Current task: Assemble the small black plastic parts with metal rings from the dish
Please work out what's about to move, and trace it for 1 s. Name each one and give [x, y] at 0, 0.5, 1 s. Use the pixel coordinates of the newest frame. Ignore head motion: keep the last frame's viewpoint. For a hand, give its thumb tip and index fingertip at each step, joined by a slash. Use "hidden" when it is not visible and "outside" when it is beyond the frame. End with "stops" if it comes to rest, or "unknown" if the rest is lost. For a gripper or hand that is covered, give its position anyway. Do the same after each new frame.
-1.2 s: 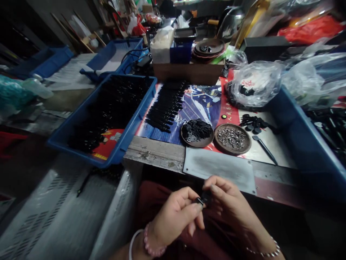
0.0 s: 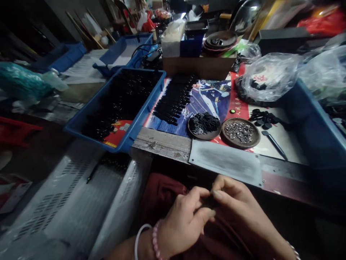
small black plastic part: [209, 201] [206, 196] [202, 189]
left hand: [213, 208]/[214, 199] [213, 199]/[207, 193] [207, 192]/[204, 185]
right hand: [211, 191]/[217, 199] [207, 180]/[210, 192] [203, 174]/[205, 185]

